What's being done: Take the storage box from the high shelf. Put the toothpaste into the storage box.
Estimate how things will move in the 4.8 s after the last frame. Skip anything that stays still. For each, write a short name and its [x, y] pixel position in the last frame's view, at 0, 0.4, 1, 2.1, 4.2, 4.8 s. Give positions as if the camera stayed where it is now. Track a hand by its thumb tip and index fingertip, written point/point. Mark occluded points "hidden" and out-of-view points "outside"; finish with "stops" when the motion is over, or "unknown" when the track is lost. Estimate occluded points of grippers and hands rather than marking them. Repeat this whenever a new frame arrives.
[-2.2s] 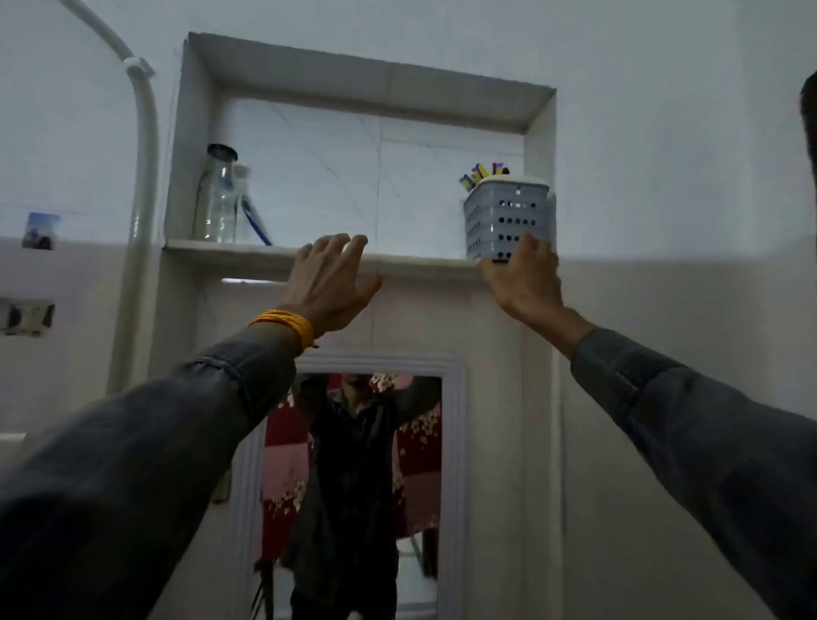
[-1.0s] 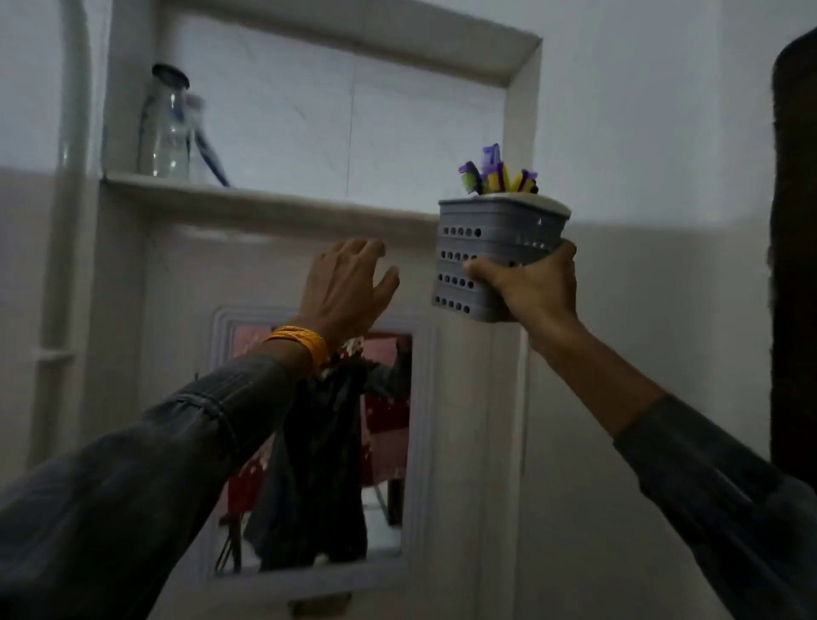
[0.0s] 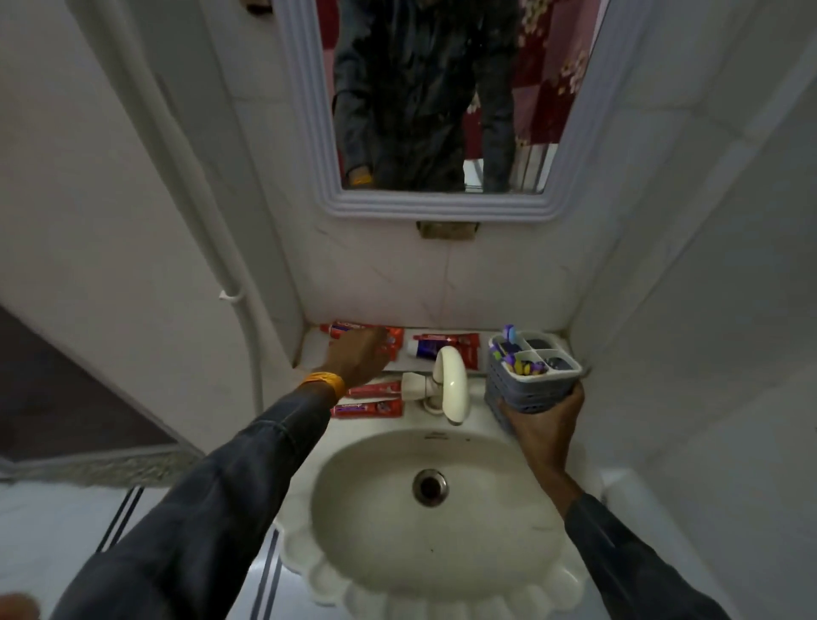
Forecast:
small red toothpaste tube: [368, 409] [380, 407] [411, 306] [533, 353] stops
red and purple toothpaste tube with white cap: [442, 352] [442, 352] [442, 352] hidden [463, 358] [465, 368]
left hand: [388, 352]/[384, 341] [379, 411]/[376, 391] [419, 308]/[406, 302] [520, 328]/[510, 322] [455, 354]/[453, 350] [460, 366]/[461, 357]
right hand: [493, 405]/[565, 374] [487, 408]/[556, 379] [484, 412]/[552, 386] stops

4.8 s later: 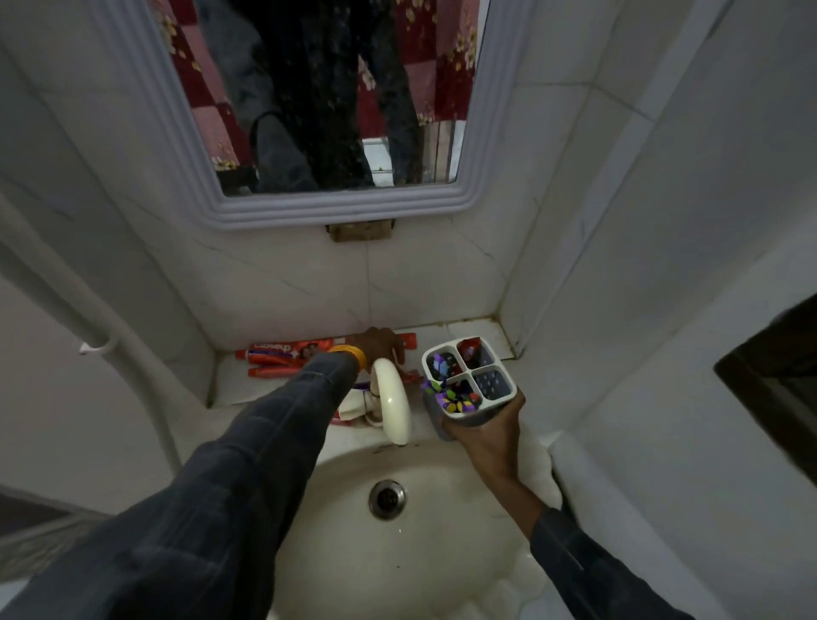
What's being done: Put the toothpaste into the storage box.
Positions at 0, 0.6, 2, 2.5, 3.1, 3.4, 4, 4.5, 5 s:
red and purple toothpaste tube with white cap: [403, 373] [358, 354] [481, 348] [471, 350] stops
slim red toothpaste tube: [277, 372] [277, 372] [277, 372] [277, 372] [299, 339] [404, 306] [442, 357] stops
left hand: [399, 372]/[398, 362] [366, 330]/[362, 322] [475, 351]/[466, 343] [319, 355]/[313, 349] [322, 348]/[314, 331] [404, 301]/[400, 285] [424, 342]/[428, 338] [312, 353]/[306, 338] [325, 325]/[308, 335]

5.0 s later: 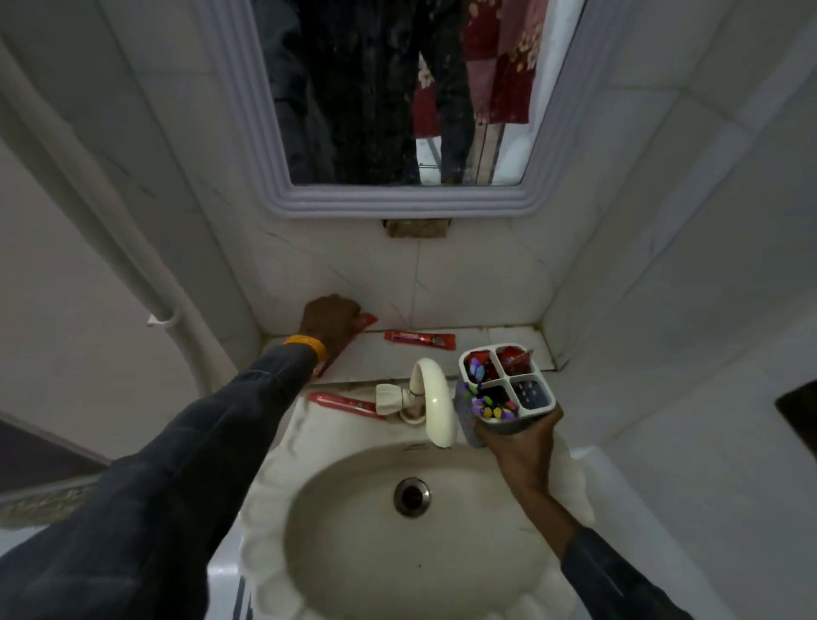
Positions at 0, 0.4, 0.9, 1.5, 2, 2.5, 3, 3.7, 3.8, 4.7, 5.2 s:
large red Closeup toothpaste tube: [345, 335] [483, 303] [502, 359] [501, 356] [499, 349] [497, 364] stops
red toothpaste tube: [343, 404] [343, 404] [343, 404] [343, 404] [343, 404] [343, 404] [367, 407] [484, 308] [519, 320] [527, 394] [527, 394]
left hand: [370, 318]/[352, 327] [465, 287]/[456, 261] [481, 348]/[473, 341] [480, 365]/[476, 345] [478, 358]/[472, 336] [428, 342]/[417, 342] [368, 412]/[368, 393] [488, 298]/[485, 286] [523, 318]/[520, 303] [427, 322]/[426, 313] [409, 347]/[401, 341]

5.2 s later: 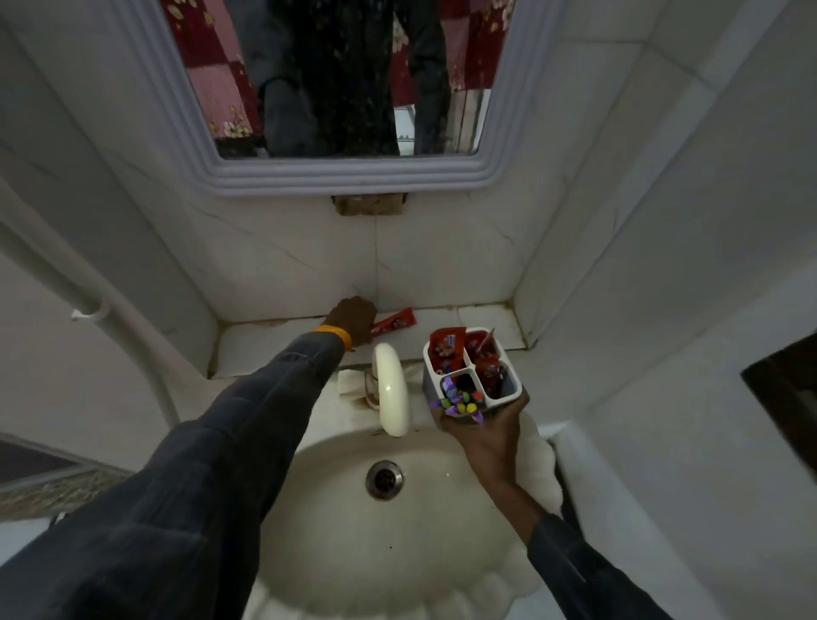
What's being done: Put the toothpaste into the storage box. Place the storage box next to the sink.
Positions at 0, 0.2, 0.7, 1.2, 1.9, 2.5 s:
gray perforated storage box with toothbrushes: [471, 377] [472, 378] [476, 387] [475, 389] [487, 355] [495, 302]
small red-orange toothpaste tube: [389, 323] [391, 284] [511, 340] [504, 377] [511, 347] [511, 347]
left hand: [375, 330]/[367, 325] [390, 308]/[381, 297] [520, 369]/[506, 325] [503, 369]/[505, 357] [436, 293]/[426, 279] [438, 287]/[427, 257]
right hand: [436, 420]/[495, 379] [434, 417]/[495, 377] [434, 418]/[497, 378] [433, 415]/[496, 378] [452, 378]/[512, 350] [456, 322]/[512, 309]

